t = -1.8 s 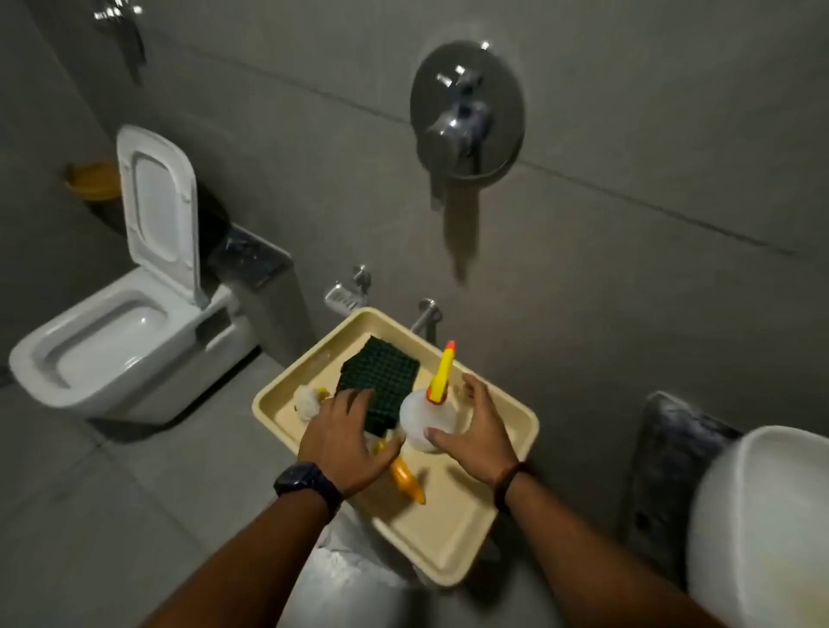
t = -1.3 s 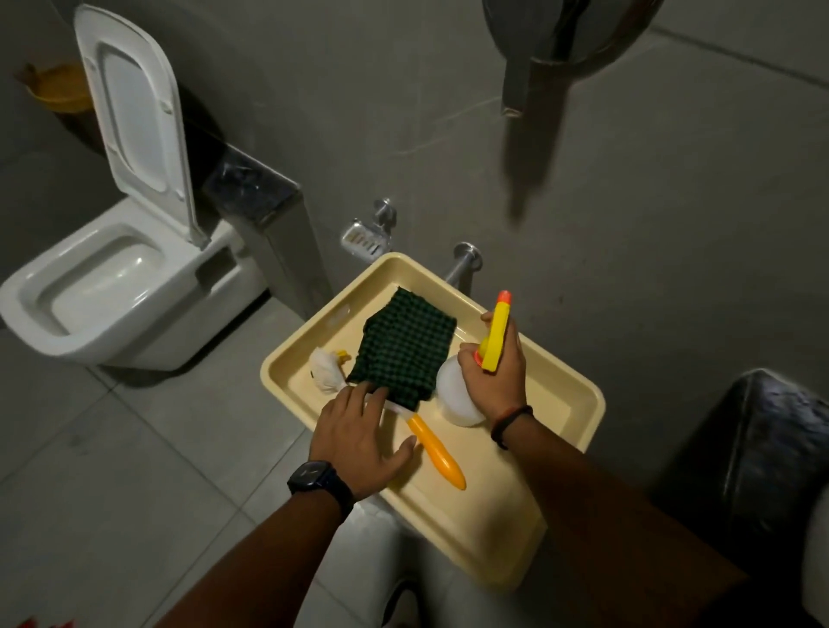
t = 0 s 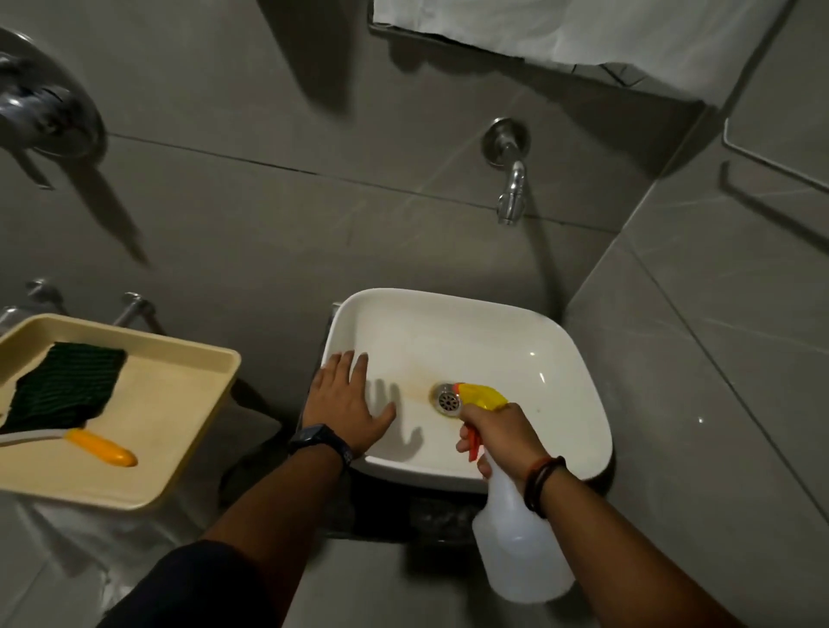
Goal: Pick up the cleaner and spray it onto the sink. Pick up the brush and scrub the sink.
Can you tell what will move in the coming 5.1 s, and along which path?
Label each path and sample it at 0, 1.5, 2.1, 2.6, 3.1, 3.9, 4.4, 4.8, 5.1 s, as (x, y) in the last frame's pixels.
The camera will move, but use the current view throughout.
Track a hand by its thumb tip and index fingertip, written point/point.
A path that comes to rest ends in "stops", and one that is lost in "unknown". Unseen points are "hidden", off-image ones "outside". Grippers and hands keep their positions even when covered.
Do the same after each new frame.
white spray bottle with yellow trigger head: (510, 511) (409, 382) (146, 357) (144, 363) stops
white scrub brush with orange handle: (54, 434) (54, 434) (54, 434) (54, 434) (57, 433) (302, 324) (458, 410) (454, 374) (423, 392)
left hand: (392, 401)/(361, 353) (306, 380)/(279, 350) (11, 425)/outside (21, 434)/outside outside (218, 403)/(191, 392) (388, 390)/(354, 343) (380, 390)/(356, 340) (379, 389)/(360, 341)
right hand: (460, 415)/(455, 433) (361, 299)/(344, 285) (105, 313)/(122, 288) (102, 344)/(145, 331) (82, 447)/(96, 432) (294, 358)/(310, 383) (462, 400)/(478, 437) (459, 373)/(460, 405) (428, 390)/(445, 419)

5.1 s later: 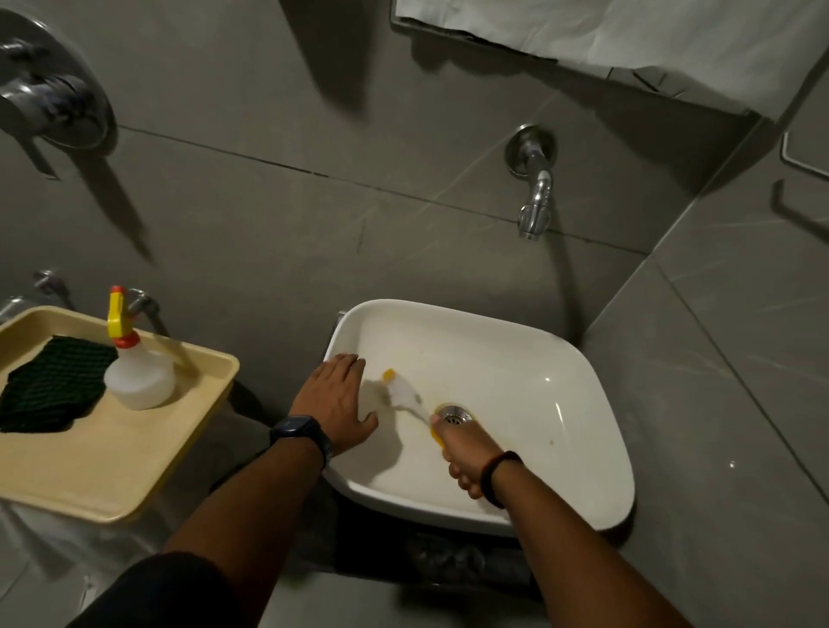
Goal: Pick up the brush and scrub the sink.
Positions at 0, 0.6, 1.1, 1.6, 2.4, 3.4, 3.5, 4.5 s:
white scrub brush with orange handle: (426, 417) (481, 451) (470, 412) (567, 482) (448, 424) (507, 457) (486, 467) (497, 454)
right hand: (432, 415)/(448, 449) (486, 442)/(500, 479) (471, 405)/(478, 443) (573, 463)/(593, 508) (455, 417)/(464, 456) (513, 442)/(528, 483) (496, 451)/(514, 497) (506, 445)/(520, 479)

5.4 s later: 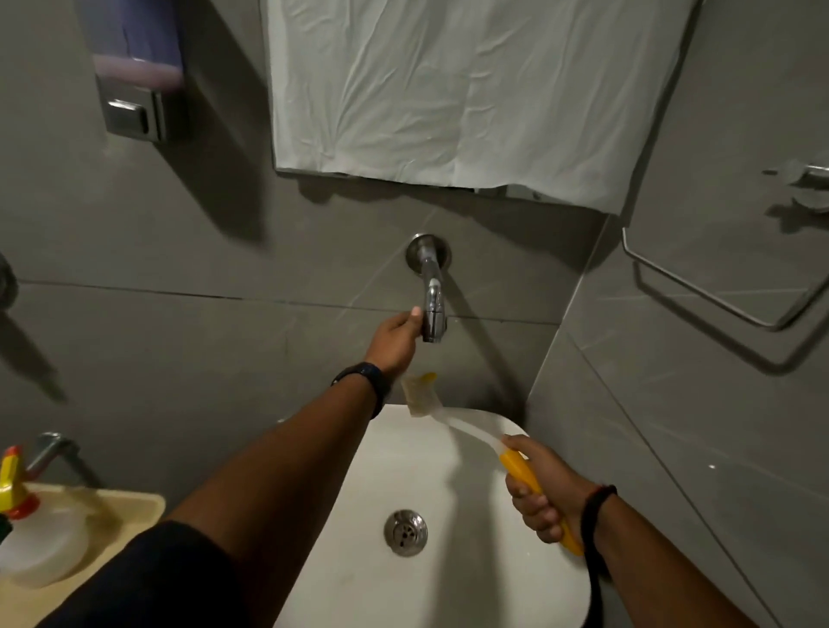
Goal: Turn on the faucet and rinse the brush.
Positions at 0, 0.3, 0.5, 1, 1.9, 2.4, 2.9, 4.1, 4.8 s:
left hand: (416, 307)/(434, 321) (418, 304)/(447, 313) (426, 303)/(453, 317) (448, 317)/(442, 314) (447, 317)/(440, 316) (447, 317)/(438, 316) (447, 318)/(435, 315) (451, 320)/(427, 270) (451, 318)/(427, 269)
right hand: (501, 437)/(526, 491) (505, 426)/(524, 476) (508, 433)/(527, 485) (516, 437)/(552, 493) (498, 438)/(526, 497) (506, 429)/(522, 488) (505, 427)/(526, 486) (492, 437)/(522, 491) (496, 441)/(534, 494)

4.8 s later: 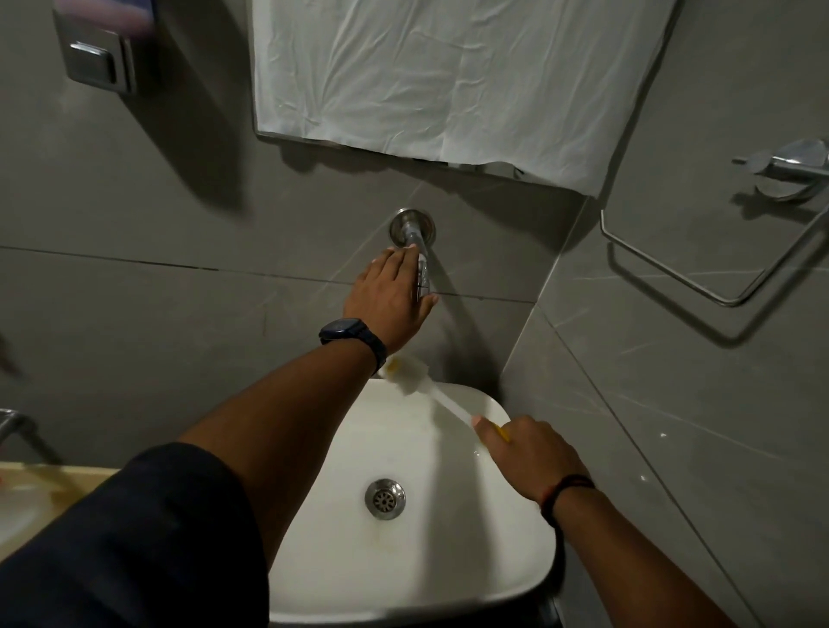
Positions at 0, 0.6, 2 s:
white scrub brush with orange handle: (460, 413) (458, 426) outside
left hand: (436, 293)/(413, 243) (441, 310)/(411, 251) outside
right hand: (478, 411)/(512, 458) (476, 425)/(510, 468) outside

